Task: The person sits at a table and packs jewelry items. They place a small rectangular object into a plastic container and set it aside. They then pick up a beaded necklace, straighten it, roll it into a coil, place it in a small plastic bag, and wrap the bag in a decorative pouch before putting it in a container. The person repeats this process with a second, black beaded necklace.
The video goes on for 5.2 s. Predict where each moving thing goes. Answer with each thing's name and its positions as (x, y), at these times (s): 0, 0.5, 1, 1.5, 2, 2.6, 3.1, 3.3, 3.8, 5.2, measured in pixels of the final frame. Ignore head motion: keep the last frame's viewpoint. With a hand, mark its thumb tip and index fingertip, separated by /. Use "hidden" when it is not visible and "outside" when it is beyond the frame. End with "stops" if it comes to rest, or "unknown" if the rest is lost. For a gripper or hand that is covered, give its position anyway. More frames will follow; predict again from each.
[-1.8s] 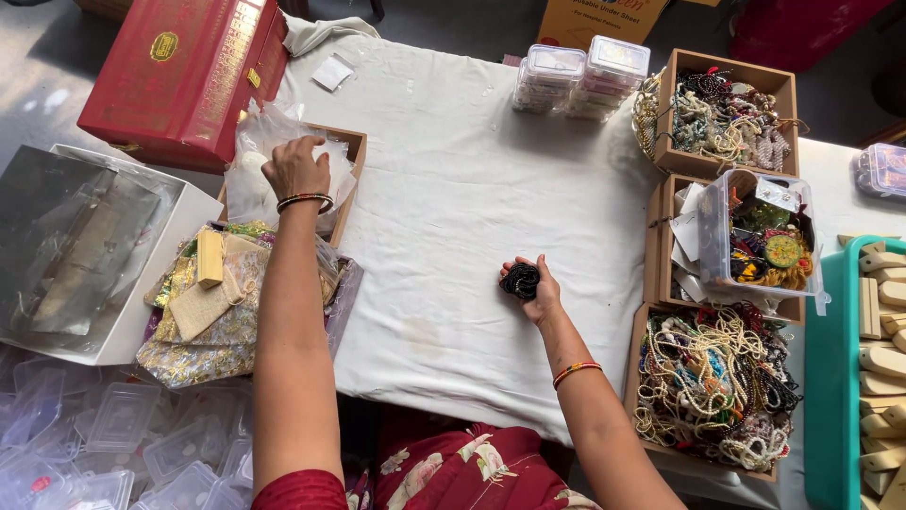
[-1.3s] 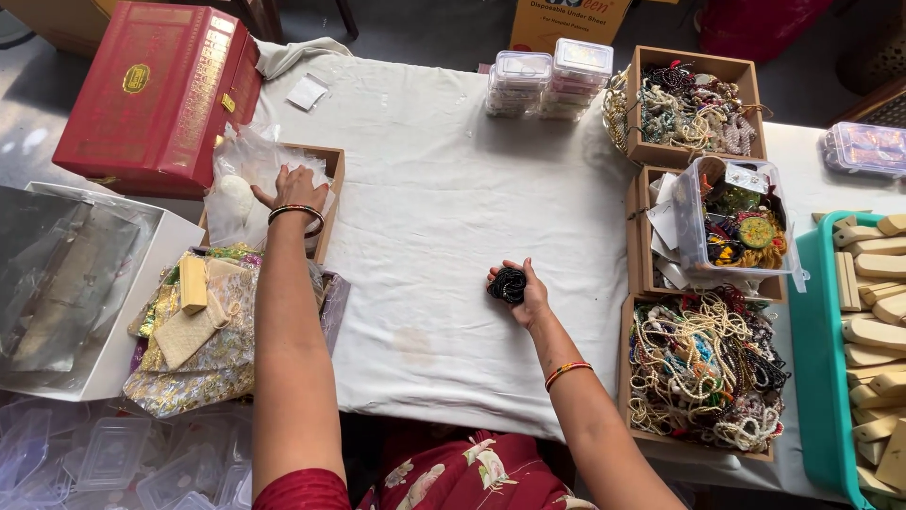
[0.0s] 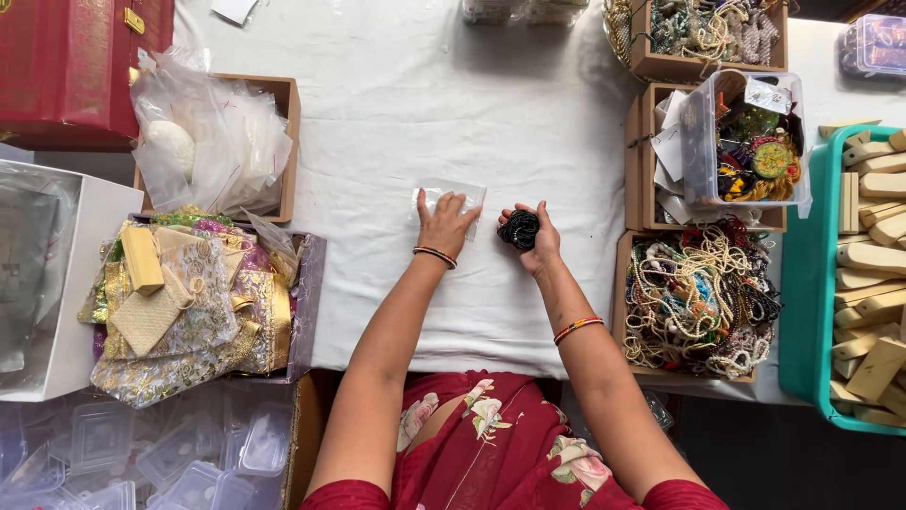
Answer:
black beaded necklace: (518, 229) (503, 248) (492, 256) (490, 257) (493, 258) (478, 227) (470, 213) (466, 205) (455, 175) (445, 182)
small clear plastic bag: (450, 207) (448, 205) (452, 208) (450, 210) (450, 209) (458, 192) (448, 183) (449, 186) (462, 182) (448, 195)
left hand: (466, 223)/(476, 205) (472, 232)/(472, 217) (479, 241)/(473, 240) (467, 229)/(459, 223) (458, 231)/(469, 221) (457, 226)/(472, 204) (457, 216)/(467, 193) (454, 214)/(462, 191) (458, 220)/(469, 211) (237, 297)/(174, 277)
right hand: (545, 201)/(516, 204) (515, 212)/(495, 224) (487, 232)/(487, 232) (483, 235)/(483, 234) (492, 229)/(491, 230) (488, 211)/(476, 212) (465, 208)/(467, 201) (474, 209)/(487, 195) (482, 213)/(491, 203) (481, 258)/(487, 235)

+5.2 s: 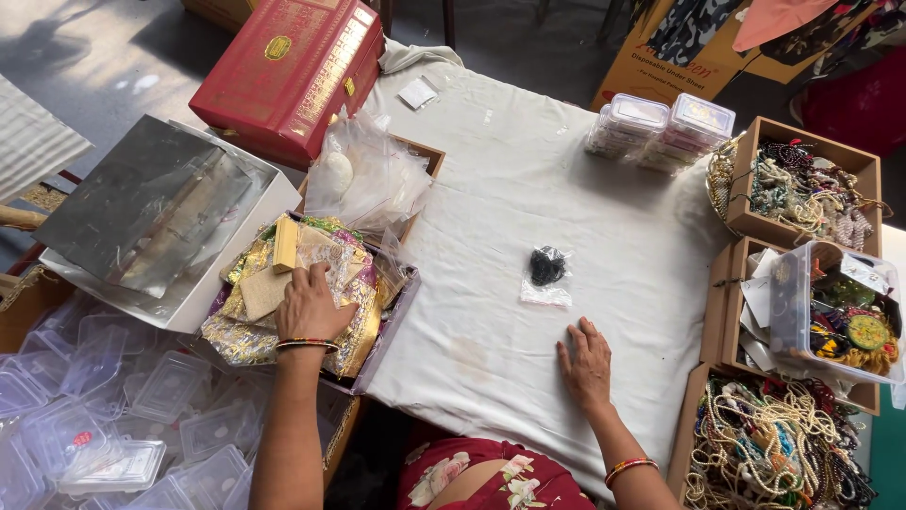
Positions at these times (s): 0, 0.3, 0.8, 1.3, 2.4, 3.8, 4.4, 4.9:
black beaded necklace: (546, 266) (546, 266) (572, 298) (607, 310) (529, 321) hidden hidden hidden
small clear plastic bag: (546, 278) (546, 278) (578, 308) (613, 313) (532, 335) hidden hidden hidden
white and gold patterned pouch: (323, 269) (319, 263) (525, 291) (518, 258) (524, 266) (515, 260) (515, 257) (519, 273)
left hand: (355, 298)/(319, 265) (324, 298)/(314, 282) (524, 280)/(530, 273) (523, 260)/(535, 247) (517, 319)/(535, 301) (507, 308)/(524, 290) (500, 307)/(516, 281) (506, 322)/(515, 293)
right hand: (560, 344)/(571, 325) (564, 298)/(577, 285) (587, 305)/(599, 308) (585, 333)/(609, 307) (538, 319)/(543, 301) (510, 315)/(514, 293) (508, 318)/(509, 302) (526, 298)/(519, 291)

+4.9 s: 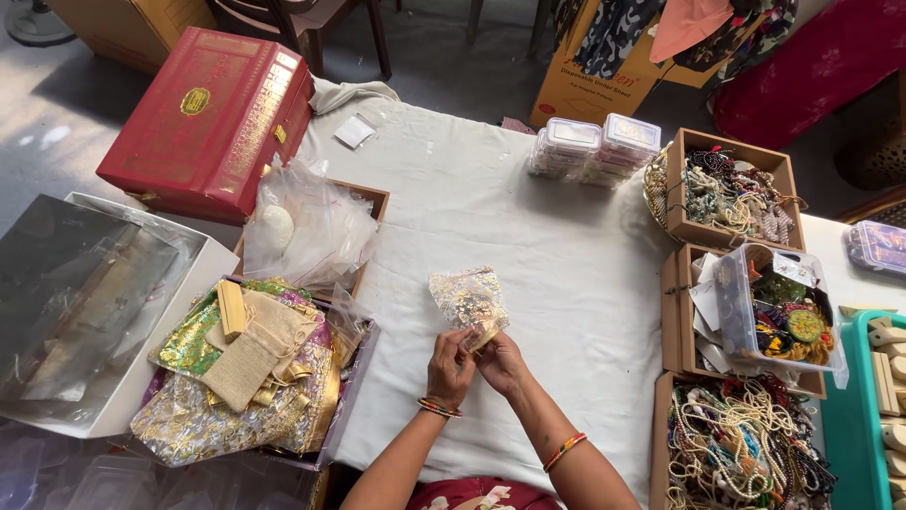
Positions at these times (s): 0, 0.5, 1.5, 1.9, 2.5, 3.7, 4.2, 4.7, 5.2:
white and gold patterned pouch: (470, 305) (480, 332) (475, 322) (483, 321) (487, 323) (481, 328) (493, 318) (500, 318) (500, 317)
left hand: (465, 356)/(469, 324) (474, 336)/(465, 307) (493, 347)/(494, 347) (489, 334)/(495, 333) (484, 327)/(481, 330) (472, 371)/(487, 345) (476, 372)/(490, 340) (476, 370)/(476, 326) (483, 368)/(484, 362)
right hand: (481, 327)/(473, 320) (555, 351)/(553, 355) (521, 362)/(521, 353) (534, 376)/(534, 374) (528, 355)/(536, 344) (473, 358)/(471, 335) (477, 356)/(480, 324) (475, 347)/(484, 318) (491, 390)/(502, 367)

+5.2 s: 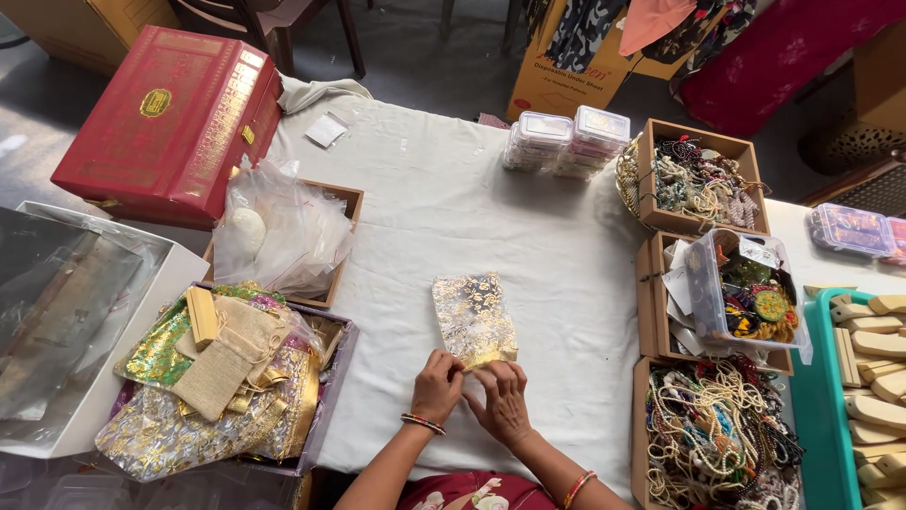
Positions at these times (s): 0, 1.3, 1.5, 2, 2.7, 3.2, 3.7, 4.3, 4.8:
white and gold patterned pouch: (474, 320) (457, 350) (452, 344) (467, 359) (481, 362) (480, 359) (494, 371) (490, 368) (509, 370)
left hand: (459, 372)/(460, 366) (449, 343)/(448, 347) (452, 345)/(452, 350) (468, 382)/(453, 354) (476, 370)/(479, 352) (467, 342)/(473, 341) (495, 368)/(491, 355) (445, 415)/(441, 396) outside
right hand: (467, 393)/(477, 370) (456, 366)/(459, 358) (452, 383)/(446, 369) (477, 349)/(486, 332) (490, 358)/(485, 349) (482, 381)/(485, 356) (498, 364)/(498, 334) (494, 359)/(489, 354) (522, 359)/(517, 355)

